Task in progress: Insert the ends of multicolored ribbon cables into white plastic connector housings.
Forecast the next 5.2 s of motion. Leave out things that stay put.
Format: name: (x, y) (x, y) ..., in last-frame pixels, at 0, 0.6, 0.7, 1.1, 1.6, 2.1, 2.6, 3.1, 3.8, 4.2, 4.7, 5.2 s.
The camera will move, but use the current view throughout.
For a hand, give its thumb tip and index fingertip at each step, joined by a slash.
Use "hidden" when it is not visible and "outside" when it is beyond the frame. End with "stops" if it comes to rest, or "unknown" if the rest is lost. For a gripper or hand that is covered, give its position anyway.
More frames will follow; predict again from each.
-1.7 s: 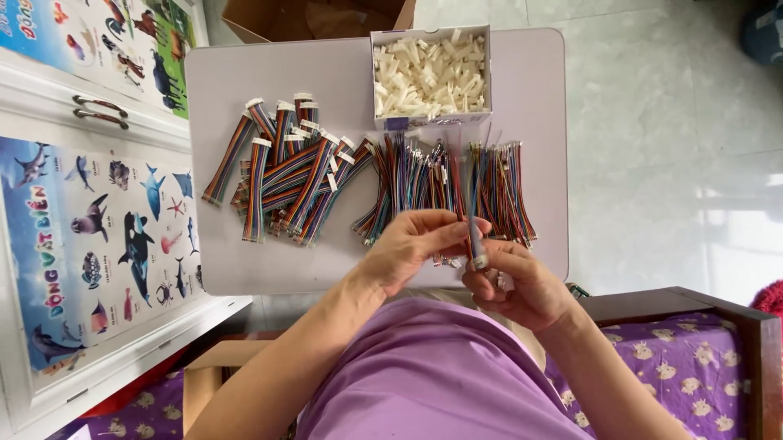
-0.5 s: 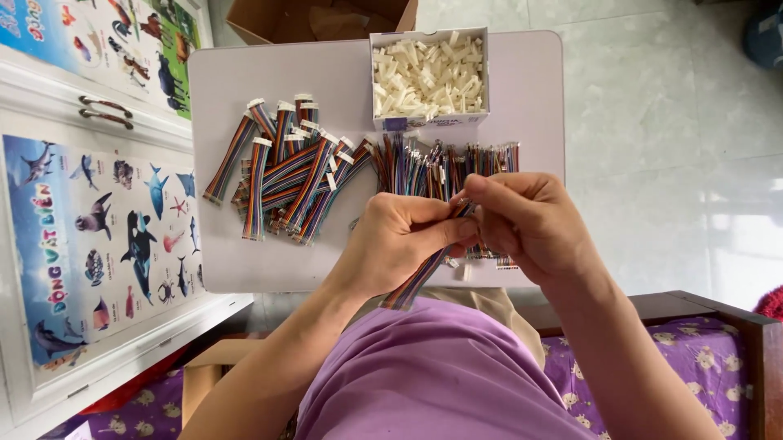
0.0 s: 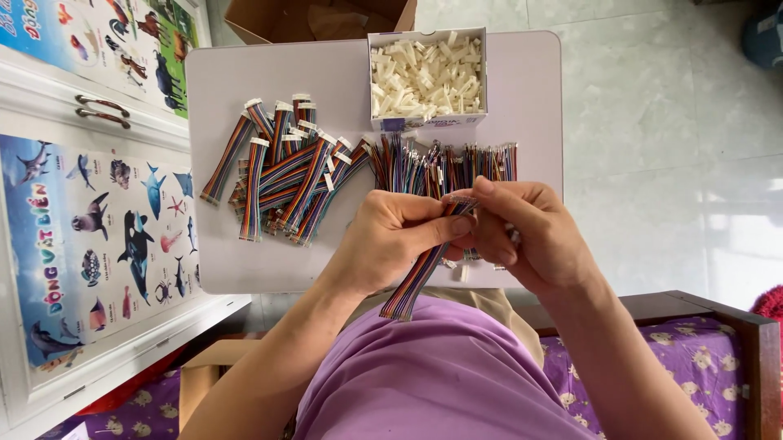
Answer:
multicolored ribbon cable: (425, 260) (416, 265) (413, 271) (401, 254) (404, 268) (390, 262) (368, 263) (365, 271) (381, 282) stops
white plastic connector housing: hidden hidden hidden hidden (461, 253) (436, 266) (411, 280) (427, 272) (449, 260) (451, 256) (450, 251) (445, 243)
handful of white connector housings: (514, 236) (507, 239) (504, 238) (492, 234) (486, 249) (494, 264) hidden hidden hidden (501, 271) (496, 268) (497, 243)
left hand: (462, 221)/(471, 226) (452, 225)/(464, 228) (456, 227)/(466, 231) (435, 215)/(447, 220) (437, 244)/(449, 245) (430, 234)/(438, 241) (407, 234)/(418, 243) (407, 250)/(415, 257) (431, 270)/(431, 283) (435, 269)/(431, 280) (438, 266)/(431, 278) (438, 255)/(438, 263)
right hand: (491, 182)/(459, 207) (487, 182)/(485, 233) (473, 193)/(457, 219) (489, 198)/(456, 182) (465, 217)/(459, 204) (459, 241)/(448, 234) (454, 253)/(456, 256) (434, 276)/(439, 278) (469, 258)/(452, 248) (474, 251)/(456, 240) (470, 247)/(452, 239) (454, 246)/(447, 236)

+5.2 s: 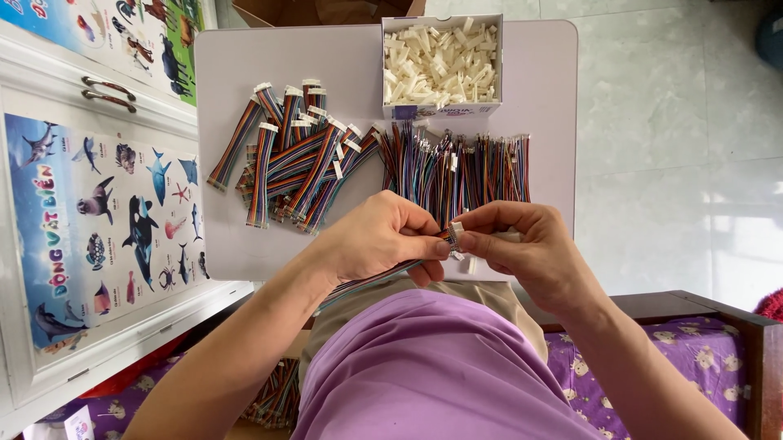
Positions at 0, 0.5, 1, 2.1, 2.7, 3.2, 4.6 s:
multicolored ribbon cable: (391, 270) (391, 267) (373, 260) (311, 158) (329, 155) stops
multicolored ribbon cable: hidden hidden hidden hidden (469, 209) (453, 184) (416, 245)
white plastic connector housing: (456, 235) (451, 232) (442, 243) (316, 111) (334, 105) stops
left hand: (447, 247)/(447, 256) (451, 247)/(450, 257) (437, 249)/(426, 265) (333, 151)/(318, 133) (468, 227)/(487, 230) (466, 215)/(478, 217) (450, 204)/(462, 210)
right hand: (463, 239)/(455, 229) (457, 239)/(452, 233) (449, 249)/(444, 243) (537, 199)/(528, 207) (499, 250)/(505, 269) (465, 253)/(465, 274) (509, 181)/(469, 174)

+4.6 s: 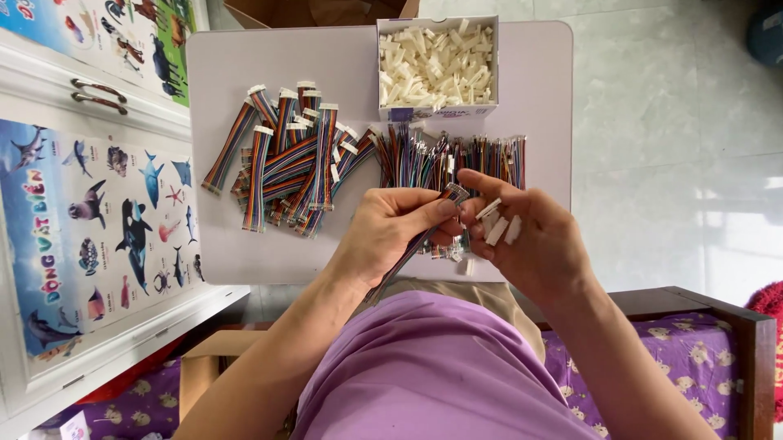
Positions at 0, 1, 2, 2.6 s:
multicolored ribbon cable: (412, 247) (403, 268) (389, 272) (391, 275)
handful of white connector housings: (498, 225) hidden hidden (500, 243)
left hand: (446, 206)/(458, 212) (446, 251)/(454, 259) (446, 262)/(441, 272) (446, 256)/(444, 263)
right hand: (505, 184)/(464, 176) (477, 247)/(465, 243) (476, 247)/(462, 241) (464, 246)/(456, 240)

